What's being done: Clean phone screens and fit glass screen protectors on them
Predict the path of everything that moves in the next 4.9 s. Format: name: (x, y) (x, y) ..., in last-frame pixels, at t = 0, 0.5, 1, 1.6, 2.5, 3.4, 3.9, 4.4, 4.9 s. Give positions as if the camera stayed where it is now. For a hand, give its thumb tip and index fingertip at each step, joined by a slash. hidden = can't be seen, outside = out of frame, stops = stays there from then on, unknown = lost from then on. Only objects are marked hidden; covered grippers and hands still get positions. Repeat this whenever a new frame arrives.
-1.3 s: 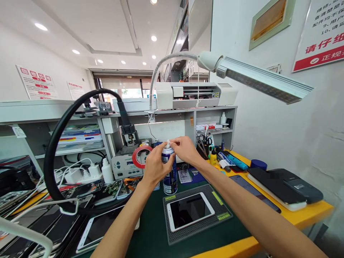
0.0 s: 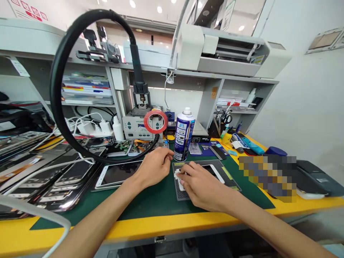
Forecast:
small white cleaning wipe: (178, 176) (178, 184) (180, 185) (176, 180) hidden hidden (174, 169) (174, 170) (174, 178)
left hand: (168, 158)/(175, 156) (168, 170)/(182, 162) (172, 181)/(183, 164) (180, 190)/(183, 156) (182, 192)/(180, 157) (183, 193)/(179, 156) (182, 193)/(179, 158) stops
right hand: (183, 184)/(177, 180) (186, 189)/(178, 187) (189, 193)/(180, 190) (184, 191)/(177, 184) (181, 182)/(177, 179) (183, 177)/(177, 174) (182, 179)/(175, 175) (183, 179)/(176, 176) (183, 182)/(176, 182)

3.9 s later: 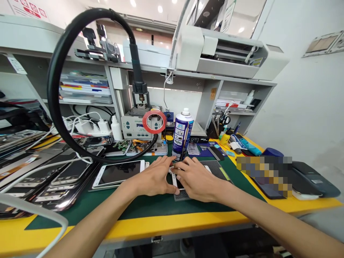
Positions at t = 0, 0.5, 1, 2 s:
small white cleaning wipe: (172, 169) (172, 170) (172, 178) (178, 188)
left hand: (180, 193)/(178, 158) (181, 193)/(178, 159) (180, 193)/(178, 159) (166, 192)/(178, 164)
right hand: (180, 179)/(173, 175) (181, 179)/(174, 176) (181, 182)/(174, 182) (190, 201)/(178, 191)

